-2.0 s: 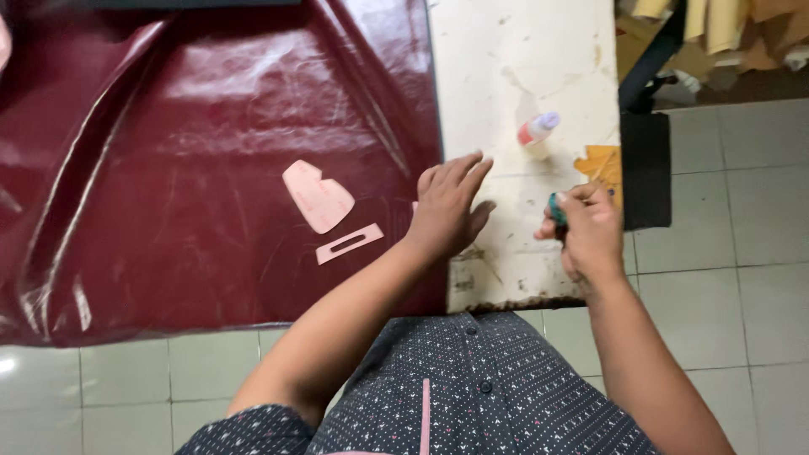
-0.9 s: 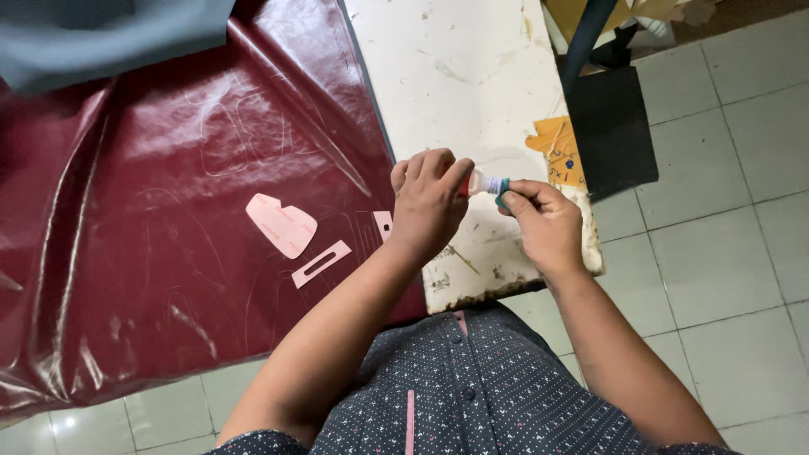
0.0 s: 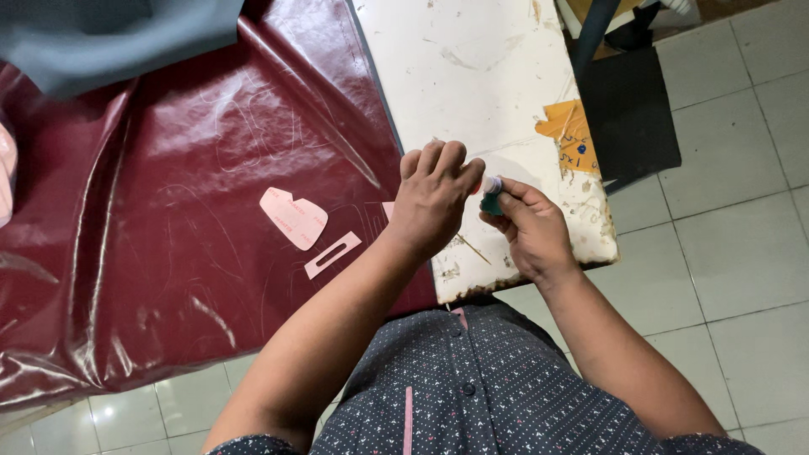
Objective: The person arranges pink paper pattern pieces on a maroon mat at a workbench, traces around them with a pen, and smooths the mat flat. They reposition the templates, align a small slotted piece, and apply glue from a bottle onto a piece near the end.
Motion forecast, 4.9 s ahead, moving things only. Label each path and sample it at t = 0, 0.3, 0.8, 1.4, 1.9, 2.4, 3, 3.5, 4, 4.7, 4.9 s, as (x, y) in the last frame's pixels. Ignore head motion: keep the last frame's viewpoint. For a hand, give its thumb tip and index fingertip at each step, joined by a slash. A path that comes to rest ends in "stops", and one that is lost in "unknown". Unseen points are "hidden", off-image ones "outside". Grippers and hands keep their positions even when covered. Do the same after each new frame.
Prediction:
small plastic bottle with red label: (483, 185) (456, 162) stops
green cloth wad: (492, 202) (501, 203) (494, 228) (498, 212) (407, 209) (386, 215) (389, 231) (392, 236) (389, 223) (388, 217) (398, 235)
thin gold marking pen: (474, 249) (474, 249) (474, 249) (442, 254) (417, 258) (369, 255) stops
left hand: (465, 184)/(477, 168) (475, 178)/(460, 145) (461, 248)/(469, 228) (464, 265)/(471, 243) (419, 270)/(416, 254) (388, 260)/(379, 238) stops
right hand: (506, 195)/(497, 182) (509, 204)/(502, 192) (502, 224)/(497, 216) (504, 211)/(502, 199) (420, 212)/(416, 203) (404, 217)/(401, 212) (408, 232)/(405, 229) (413, 240)/(411, 236) (409, 228)/(408, 224) (406, 223)/(405, 218) (415, 238)/(415, 233)

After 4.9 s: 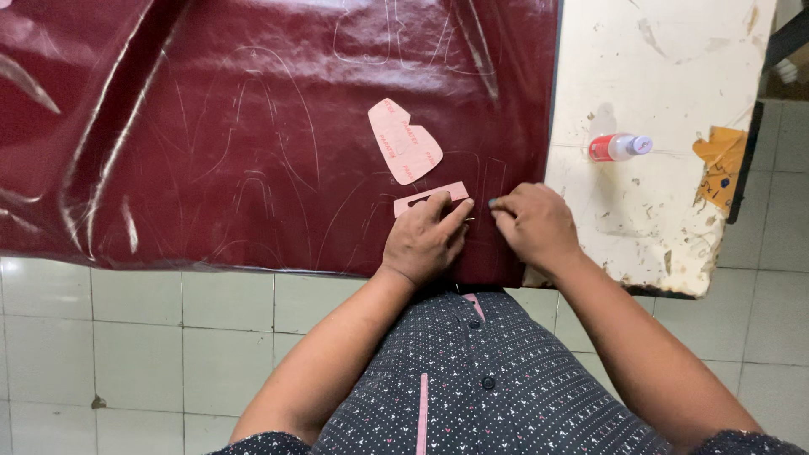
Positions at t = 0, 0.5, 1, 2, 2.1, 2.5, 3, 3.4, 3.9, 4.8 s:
green cloth wad: (493, 203) (492, 197) (600, 179) stops
pink pattern strip with two square holes: (551, 242) (551, 242) (551, 242) (504, 201) (500, 199) (495, 202) stops
thin gold marking pen: (469, 219) (467, 218) (465, 220) (494, 229) (495, 227) (499, 222) (500, 223) (503, 224) (522, 200) (523, 187)
left hand: (466, 228)/(470, 202) (464, 228)/(471, 201) (463, 228)/(464, 201) (490, 228)/(499, 201) (493, 227)/(491, 191) (479, 223)/(483, 181) (478, 220)/(483, 181) (472, 221)/(482, 182) (478, 231)/(480, 192) (477, 231)/(480, 201)
right hand: (495, 211)/(496, 205) (494, 212)/(493, 206) (557, 227)/(583, 200) (485, 238)/(476, 230) (501, 225)/(490, 218) (495, 225)/(495, 205) (496, 228)/(496, 205) (500, 226)/(496, 206) (522, 219)/(521, 200) (516, 189)/(511, 178)

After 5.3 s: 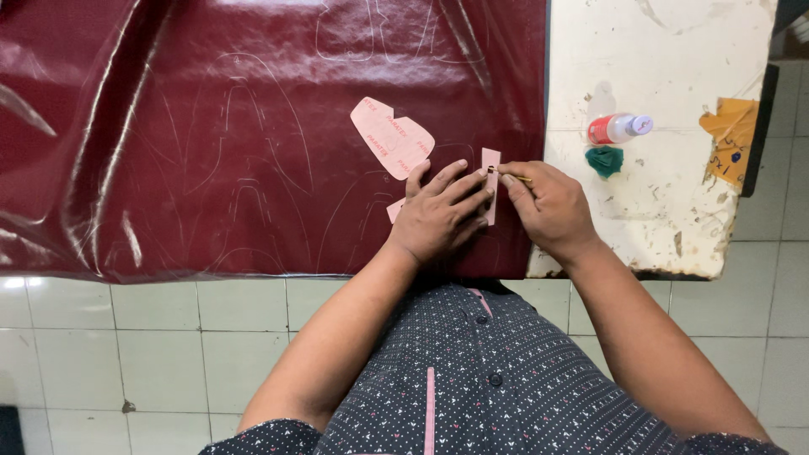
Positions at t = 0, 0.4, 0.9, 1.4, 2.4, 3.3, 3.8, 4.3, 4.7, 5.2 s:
pink pattern strip with two square holes: (489, 187) (490, 187) (489, 188) (489, 187) (488, 186) (504, 188) stops
thin gold marking pen: (520, 177) (519, 180) (516, 204) (517, 212) (534, 186) hidden hidden hidden hidden hidden
right hand: (509, 179)/(504, 170) (505, 180)/(505, 173) (511, 206)/(510, 200) (505, 212)/(505, 208) (531, 186)/(526, 186) (509, 229)/(511, 192) (513, 228)/(515, 191) (513, 230)/(514, 194) (513, 229)/(512, 193) (520, 218)/(518, 194)

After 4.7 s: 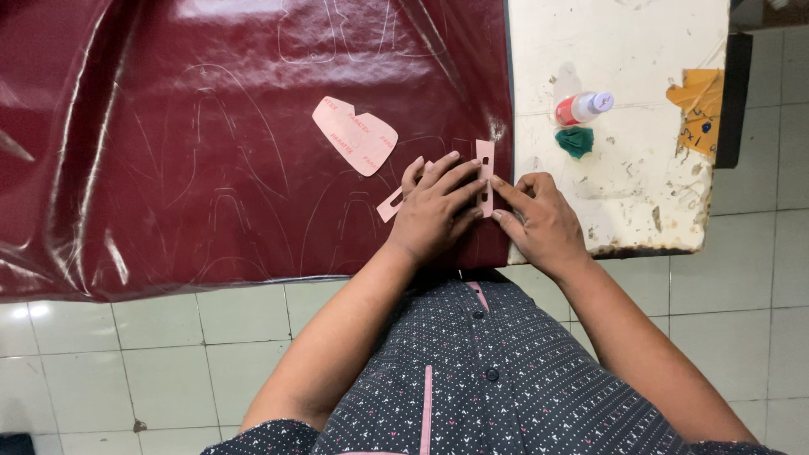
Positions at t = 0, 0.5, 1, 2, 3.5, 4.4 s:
thin gold marking pen: hidden hidden (493, 169) (498, 130) (499, 228) (513, 191)
left hand: (478, 211)/(482, 182) (476, 208)/(481, 182) (487, 214)/(485, 185) (472, 200)/(480, 184) (474, 197)/(481, 188) (478, 208)/(482, 153)
right hand: (497, 217)/(493, 182) (502, 206)/(499, 182) (487, 168)/(490, 165) (486, 134)/(489, 127) (497, 233)/(494, 224) (511, 188)/(511, 185)

